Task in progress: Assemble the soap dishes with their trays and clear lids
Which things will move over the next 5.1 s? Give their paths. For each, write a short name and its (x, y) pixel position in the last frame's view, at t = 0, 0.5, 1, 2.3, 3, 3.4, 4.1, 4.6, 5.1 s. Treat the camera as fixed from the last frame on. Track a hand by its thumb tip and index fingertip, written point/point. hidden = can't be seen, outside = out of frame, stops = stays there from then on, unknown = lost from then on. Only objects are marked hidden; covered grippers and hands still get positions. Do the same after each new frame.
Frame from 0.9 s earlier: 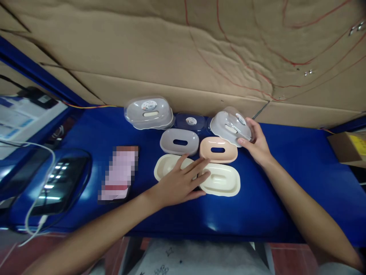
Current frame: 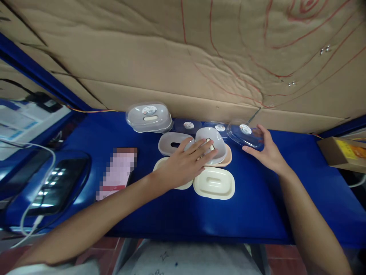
gray slotted soap tray: (210, 146) (214, 160) (214, 178) (216, 174) (254, 161) (250, 161) (250, 161) (250, 161) (246, 155)
cream soap dish base: (211, 146) (212, 162) (215, 182) (224, 203) (231, 199) (222, 186) (255, 186) (242, 186) (244, 187)
left hand: (204, 165)/(216, 151) (204, 183)/(217, 179) (210, 210)/(225, 201) (210, 204)/(216, 195) (212, 211)/(208, 204) (210, 204)/(207, 197) (206, 200)/(203, 197) (207, 197)/(209, 190) (202, 182)/(205, 160)
right hand: (242, 148)/(257, 125) (241, 148)/(254, 129) (220, 175)/(215, 158) (217, 185)/(216, 164) (252, 170)/(250, 154) (224, 201)/(220, 169) (257, 203)/(255, 187) (241, 200)/(236, 181) (248, 166)/(242, 158)

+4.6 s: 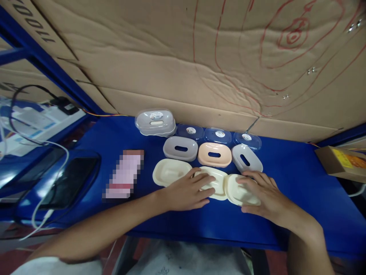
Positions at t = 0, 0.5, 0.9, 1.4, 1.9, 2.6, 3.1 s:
cream soap dish base: (242, 190) (244, 191) (244, 191) (240, 188) (246, 185) (261, 188) (261, 188)
cream soap dish base: (171, 173) (171, 173) (171, 173) (171, 175) (177, 176) (179, 172) (183, 176)
cream soap dish base: (212, 183) (211, 181) (211, 181) (211, 181) (211, 181) (220, 182) (222, 180)
left hand: (208, 199)/(211, 192) (204, 184)/(208, 164) (203, 179)/(209, 163) (199, 170)/(200, 159) (189, 194)/(193, 174) (204, 185)/(200, 177) (189, 170)/(184, 177)
right hand: (241, 204)/(237, 184) (248, 171)/(243, 163) (255, 167)/(247, 159) (234, 191)/(227, 173) (247, 189)/(232, 173) (227, 184)/(216, 179) (237, 179)/(233, 185)

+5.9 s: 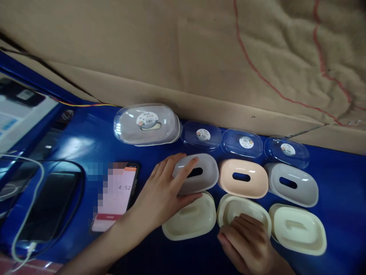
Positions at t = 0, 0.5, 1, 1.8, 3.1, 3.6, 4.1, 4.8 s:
clear lid with sticker: (201, 136) (201, 136) (201, 136) (201, 136) (205, 202) (204, 209) (202, 209) (199, 231)
gray slotted soap tray: (194, 173) (189, 221) (193, 220) (216, 206) (200, 205) (199, 205) (198, 204) (197, 209)
cream soap dish base: (190, 216) (192, 219) (194, 222) (216, 204) (200, 203) (199, 202) (200, 204) (200, 211)
left hand: (196, 190)/(196, 160) (187, 238)/(186, 210) (190, 240)/(192, 213) (177, 237)/(182, 175) (177, 185)/(198, 189) (178, 185)/(200, 186) (176, 198)/(203, 194) (178, 260)/(205, 215)
right hand: (224, 232)/(223, 243) (228, 229)/(226, 225) (213, 229)/(209, 201) (227, 227)/(235, 189) (207, 221)/(212, 176) (202, 230)/(206, 190) (204, 228)/(205, 192) (211, 227)/(206, 210)

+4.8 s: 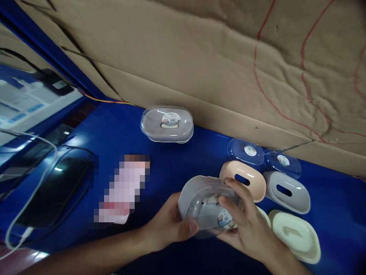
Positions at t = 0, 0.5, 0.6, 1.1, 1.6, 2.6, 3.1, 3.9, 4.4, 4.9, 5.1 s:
clear lid with sticker: (212, 214) (208, 211) (208, 211) (207, 202) (184, 178) (187, 179) (187, 179) (184, 172) stops
gray slotted soap tray: (207, 200) (205, 199) (205, 199) (206, 197) (184, 177) (185, 170) stops
cream soap dish base: (210, 201) (208, 200) (208, 200) (207, 196) (201, 187) (190, 170) (190, 170) hidden hidden hidden hidden
cream soap dish base: (264, 218) (264, 218) (264, 218) (264, 218) (264, 218) (249, 230) (231, 243) (222, 269) (223, 264) stops
left hand: (201, 227)/(216, 202) (204, 224)/(211, 185) (203, 226)/(212, 186) (194, 204)/(203, 183) unknown
right hand: (216, 221)/(218, 197) (214, 218)/(217, 201) (215, 216)/(216, 203) (210, 230)/(218, 189) (188, 197)/(188, 166) (231, 247)/(223, 236) (244, 224)/(234, 213) (185, 191)/(180, 160) (185, 187)/(181, 157) (183, 188)/(179, 157) (181, 190)/(179, 157)

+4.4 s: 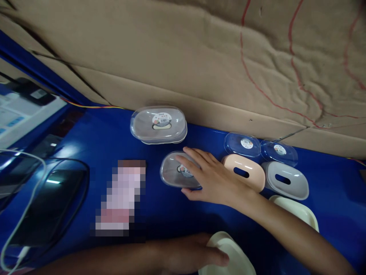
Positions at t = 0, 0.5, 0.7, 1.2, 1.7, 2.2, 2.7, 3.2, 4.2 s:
clear lid with sticker: (242, 145) (242, 145) (242, 145) (242, 145) (242, 145) (242, 145) (242, 145) (242, 145) (236, 169)
peach slotted soap tray: (244, 173) (244, 173) (244, 173) (239, 173) (239, 175) (234, 218) (225, 223) (223, 227) (227, 227)
cream soap dish base: (227, 258) (227, 257) (226, 257) (230, 246) (229, 232) (224, 227) (228, 218) (226, 222) (229, 224)
left hand: (231, 265)/(240, 272) (231, 265)/(241, 272) (231, 263)/(241, 270) (222, 236)/(233, 242) (214, 211)/(226, 218) (204, 191)/(225, 206) (210, 203)/(226, 204) (228, 241)/(229, 205) (215, 215)/(226, 213)
right hand: (184, 187)/(177, 157) (182, 188)/(175, 158) (180, 190)/(174, 158) (237, 193)/(237, 162) (240, 192)/(235, 176) (245, 233)/(234, 207) (243, 243)/(220, 216) (249, 247)/(222, 222) (234, 182)/(239, 157)

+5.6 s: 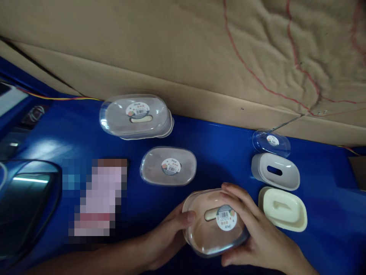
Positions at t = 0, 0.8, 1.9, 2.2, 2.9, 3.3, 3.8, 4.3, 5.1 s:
clear lid with sticker: (217, 223) (222, 232) (221, 229) (222, 232) (220, 242) (220, 242) (215, 235) (217, 235) (219, 225)
peach slotted soap tray: (214, 219) (218, 218) (218, 217) (217, 220) (213, 228) (213, 229) (212, 226) (213, 223) (217, 219)
cream soap dish base: (213, 215) (218, 217) (218, 215) (219, 218) (216, 229) (215, 228) (213, 223) (215, 220) (216, 215)
left hand: (196, 214)/(214, 193) (204, 269)/(216, 199) (207, 257)/(217, 204) (205, 257)/(215, 203) (178, 235)/(213, 205) (196, 212)/(225, 204) (197, 199)/(225, 204) (204, 260)/(214, 198) (191, 220)/(216, 200)
right hand: (225, 271)/(221, 195) (242, 227)/(231, 183) (241, 218)/(232, 184) (240, 222)/(231, 184) (244, 242)/(224, 204) (241, 228)/(224, 205) (236, 225)/(222, 204) (236, 225)/(225, 198) (261, 223)/(243, 184)

